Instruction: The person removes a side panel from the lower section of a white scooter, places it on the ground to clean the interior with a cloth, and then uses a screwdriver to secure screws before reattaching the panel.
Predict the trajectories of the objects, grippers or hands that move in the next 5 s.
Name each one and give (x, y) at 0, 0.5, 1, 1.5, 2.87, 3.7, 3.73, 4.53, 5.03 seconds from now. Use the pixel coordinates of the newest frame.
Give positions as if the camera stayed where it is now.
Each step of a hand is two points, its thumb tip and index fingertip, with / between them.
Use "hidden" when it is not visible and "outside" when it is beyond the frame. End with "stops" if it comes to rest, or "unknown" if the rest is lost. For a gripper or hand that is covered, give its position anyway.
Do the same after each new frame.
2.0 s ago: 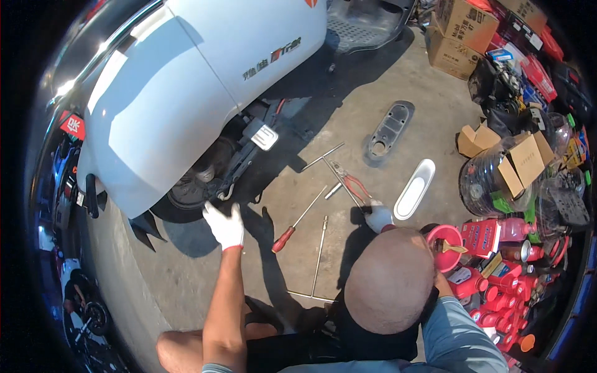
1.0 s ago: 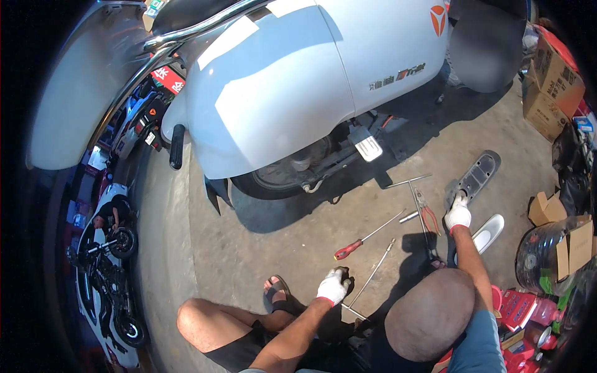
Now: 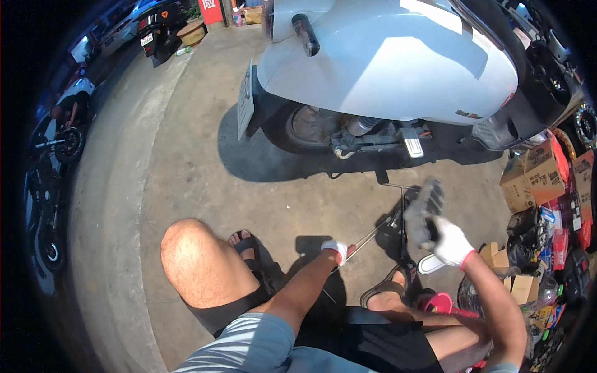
dark gray oval plastic cover: (424, 213) (325, 196) (329, 205) (355, 214) (314, 233) (311, 242) (312, 242) (315, 246) (326, 245)
left hand: (353, 253)/(346, 250) (306, 212)/(307, 215) (317, 241)/(311, 231) (321, 244)/(325, 233) (320, 216)/(307, 206) (315, 225)/(314, 214) (316, 226)/(315, 215) (322, 228)/(317, 218) (329, 229)/(326, 217)
right hand: (428, 247)/(432, 219) (313, 237)/(317, 224) (330, 225)/(326, 224) (323, 232)/(320, 226) (305, 240)/(315, 236) (319, 223)/(320, 219) (320, 224)/(320, 220) (324, 221)/(325, 225) (341, 226)/(344, 230)

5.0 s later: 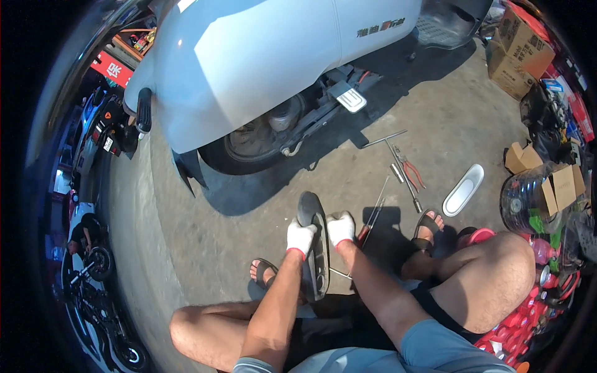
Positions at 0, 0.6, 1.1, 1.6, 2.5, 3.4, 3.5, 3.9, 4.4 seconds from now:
dark gray oval plastic cover: (315, 246) (299, 239) (319, 212) (318, 205) (297, 237) (313, 239) stops
left hand: (315, 227)/(308, 217) (293, 222)/(292, 212) (307, 206)/(300, 195) (295, 214)/(284, 201) (290, 230)/(282, 228) (312, 236)/(300, 231) (313, 235)/(301, 229) stops
right hand: (329, 215)/(335, 217) (325, 213)/(331, 214) (332, 201)/(330, 199) (326, 197)/(327, 197) (337, 218)/(336, 214) (321, 208)/(327, 205) (322, 207)/(327, 202) stops

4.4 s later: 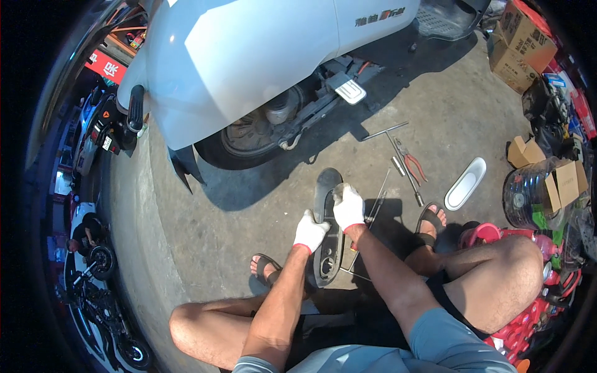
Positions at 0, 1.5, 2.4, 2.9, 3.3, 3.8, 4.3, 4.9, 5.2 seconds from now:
dark gray oval plastic cover: (328, 227) (321, 225) (347, 210) (306, 224) stops
left hand: (327, 223)/(315, 217) (316, 220)/(306, 211) (336, 200)/(328, 193) (216, 226)/(216, 217) (186, 233)/(185, 228) (212, 230)/(204, 224) (180, 185)/(173, 183) stops
right hand: (336, 195)/(341, 190) (333, 199)/(325, 189) (385, 187)/(383, 187) (284, 224)/(284, 221) (296, 224)/(291, 222) (271, 220)/(269, 217) (264, 223)/(269, 213) (209, 119)/(213, 114) (235, 85)/(239, 76)

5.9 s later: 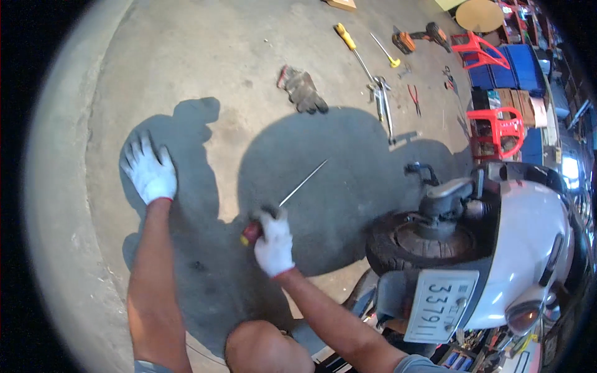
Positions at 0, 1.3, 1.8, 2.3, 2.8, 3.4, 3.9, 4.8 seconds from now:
dark gray oval plastic cover: (359, 297) (359, 297) (344, 297) (353, 300) (374, 293) (412, 275) (405, 277) (408, 278)
red-handled screwdriver with yellow end cap: (283, 202) (395, 297) (373, 284) (366, 283) (389, 283) (450, 291) (441, 297) (440, 295)
left hand: (159, 149)/(143, 132) (332, 349)/(311, 335) (332, 308)/(315, 298) (342, 311)/(329, 300) (357, 301)/(347, 292) (402, 279)/(401, 263) (394, 281)/(390, 265) (395, 283)/(393, 266)
right hand: (265, 232)/(257, 214) (382, 306)/(389, 297) (370, 288)/(366, 288) (357, 293)/(355, 293) (381, 296)/(385, 287) (451, 305)/(454, 298) (441, 309)/(447, 303) (444, 306)/(445, 300)

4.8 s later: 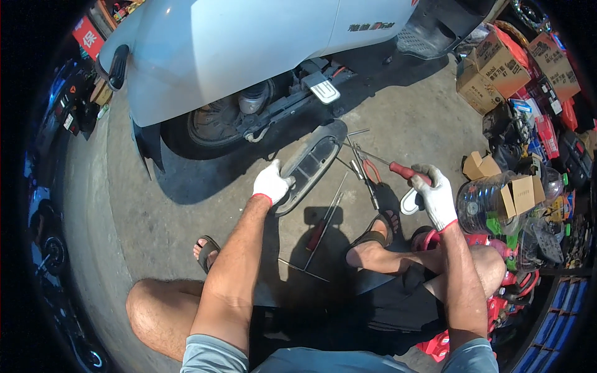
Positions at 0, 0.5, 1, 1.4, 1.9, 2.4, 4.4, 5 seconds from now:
dark gray oval plastic cover: (309, 167) (309, 164) (316, 145) (324, 116) (319, 105) (319, 103) (312, 106) (295, 108)
red-handled screwdriver with yellow end cap: (387, 164) (384, 168) (380, 163) (383, 151) (369, 148) (367, 146) (372, 144) (373, 140)
left hand: (292, 180)/(279, 163) (289, 178)/(280, 161) (281, 161)/(274, 145) (283, 135)/(280, 116) (273, 129)/(270, 111) (275, 127)/(271, 110) (261, 131)/(263, 115) (252, 132)/(232, 116)
right hand: (416, 180)/(416, 171) (417, 176)/(415, 189) (402, 195)/(408, 181) (397, 177)/(402, 168) (383, 180)/(389, 170) (380, 179)/(391, 167) (399, 167)/(392, 166) (397, 170)/(395, 164)

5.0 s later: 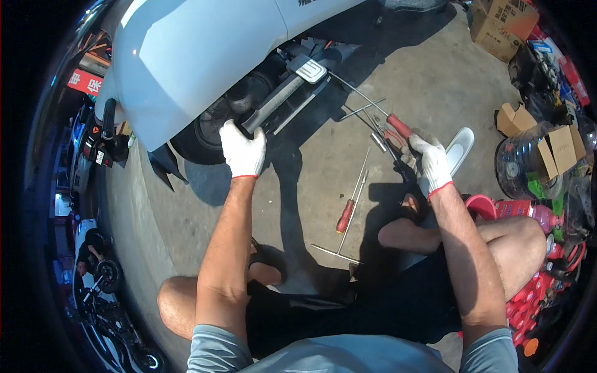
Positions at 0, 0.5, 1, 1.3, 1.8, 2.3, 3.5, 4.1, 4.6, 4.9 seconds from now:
right hand: (412, 136)/(412, 130) (412, 136)/(413, 128) (412, 135)/(412, 128) (412, 135)/(414, 128) (416, 132)/(413, 129) (426, 126)/(416, 127) (422, 127)/(415, 129) (418, 128)/(411, 127) stops

